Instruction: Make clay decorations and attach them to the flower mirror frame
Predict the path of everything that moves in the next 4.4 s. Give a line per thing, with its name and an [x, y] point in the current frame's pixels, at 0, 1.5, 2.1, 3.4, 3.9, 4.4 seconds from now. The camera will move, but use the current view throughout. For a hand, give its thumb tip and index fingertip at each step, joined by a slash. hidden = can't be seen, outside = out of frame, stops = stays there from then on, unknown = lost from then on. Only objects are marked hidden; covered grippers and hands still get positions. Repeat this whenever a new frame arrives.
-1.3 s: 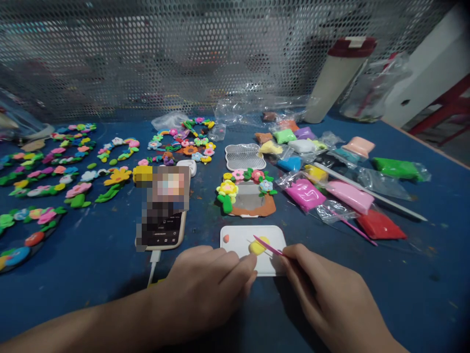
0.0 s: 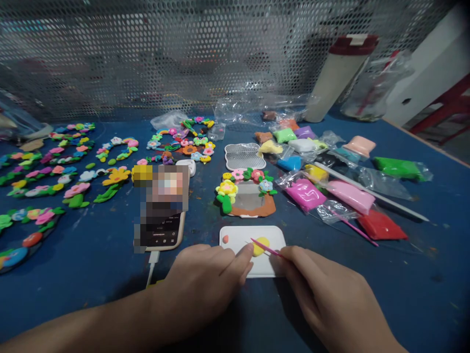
pink plastic clay knife: [272, 251] [274, 246] [272, 247] [317, 241] [304, 224] [301, 231]
left hand: [245, 270]/[253, 250] [239, 278]/[262, 263] [241, 280]/[262, 263] [248, 263]/[231, 284] [261, 265]/[254, 226] [265, 250]/[279, 227]
right hand: [286, 263]/[285, 275] [288, 258]/[287, 272] [289, 261]/[285, 271] [328, 255]/[320, 250] [325, 225]/[317, 230] [321, 227]/[315, 236]

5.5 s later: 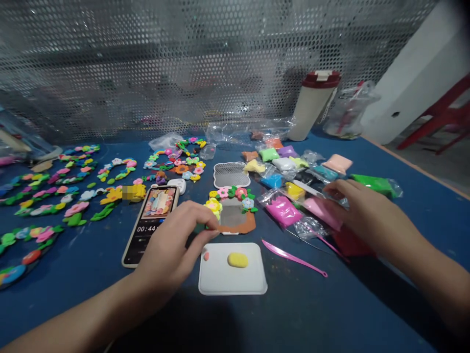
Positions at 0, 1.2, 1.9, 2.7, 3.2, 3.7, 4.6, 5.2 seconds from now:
bag of black clay: [306, 177] [306, 177] [306, 177] [306, 177] [306, 177] [306, 177] [305, 177] [319, 159]
small coral clay piece: [206, 256] hidden [223, 261] [215, 257] [212, 265] [213, 268] hidden hidden
left hand: [210, 226]/[216, 231] [214, 259]/[206, 264] [222, 252]/[210, 261] [212, 256]/[212, 261] [213, 264]/[214, 260] [216, 273]/[213, 264] [216, 259]/[213, 257] [201, 259]/[218, 254]
right hand: [325, 199]/[328, 196] [290, 236]/[295, 241] [299, 235]/[291, 238] [322, 203]/[324, 207] [369, 154]/[382, 125] [312, 188]/[322, 190] [310, 181]/[302, 174] [330, 161]/[327, 153]

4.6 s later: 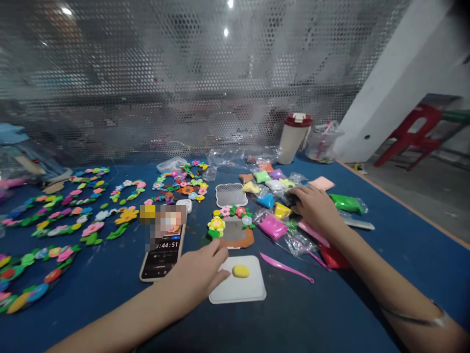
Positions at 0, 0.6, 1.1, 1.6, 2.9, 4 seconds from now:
bag of black clay: [293, 197] [301, 184] [299, 196] [299, 196] [285, 191] [256, 201]
bag of red clay: [334, 258] [334, 258] [334, 258] [336, 248] [299, 207] [299, 207]
left hand: [225, 269]/[222, 268] [212, 271]/[225, 267] [226, 275]/[223, 277] [230, 302]/[228, 306] [238, 297]/[233, 297] [226, 214]/[226, 217]
right hand: [296, 201]/[290, 195] [308, 187]/[306, 180] [326, 226]/[337, 227] [328, 248]/[337, 246] [271, 182]/[270, 177] [254, 197]/[254, 191]

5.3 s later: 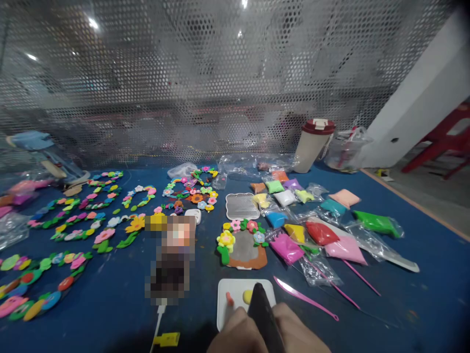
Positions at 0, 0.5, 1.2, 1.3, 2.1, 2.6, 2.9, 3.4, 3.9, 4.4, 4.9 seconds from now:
bag of black clay: hidden [265, 299] [265, 290] [266, 295] [271, 316] [267, 291] [261, 277] [262, 281] [258, 276] [254, 281] [256, 280]

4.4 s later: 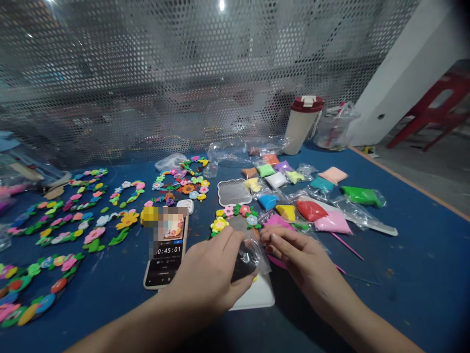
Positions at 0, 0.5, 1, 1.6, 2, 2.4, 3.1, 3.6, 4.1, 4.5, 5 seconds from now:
bag of black clay: [247, 261] [249, 260] [237, 249] [242, 284] [244, 289] [249, 272] [249, 286] [246, 296] [255, 302] [262, 279] [237, 184]
left hand: [250, 269]/[247, 249] [251, 269]/[250, 245] [245, 249]/[246, 244] [254, 252]/[258, 261] [254, 251]/[257, 262] [251, 243]/[253, 244] [256, 251]/[253, 261] [258, 263]/[255, 281] [265, 274]/[264, 286] [262, 243]/[267, 260] [249, 173]/[246, 166]
right hand: [269, 236]/[263, 241] [266, 238]/[267, 243] [255, 265]/[256, 274] [262, 262]/[261, 272] [265, 261]/[267, 271] [274, 255]/[276, 261] [270, 269]/[274, 281] [265, 273]/[267, 285] [276, 280]/[277, 295] [333, 250]/[331, 261] [332, 248]/[317, 253]

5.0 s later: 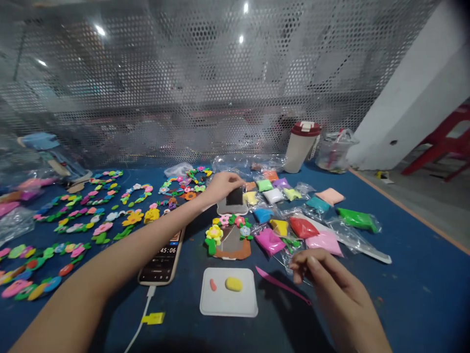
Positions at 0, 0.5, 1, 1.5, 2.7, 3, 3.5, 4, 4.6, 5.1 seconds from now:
right hand: [307, 260]/[295, 264] [289, 261]/[283, 268] [270, 263]/[265, 263] [239, 248]/[234, 256] [245, 256]/[240, 270] [245, 260]/[241, 272] [254, 251]/[246, 274] [250, 264]/[240, 246] [253, 253]/[244, 241] [249, 259]/[242, 249]

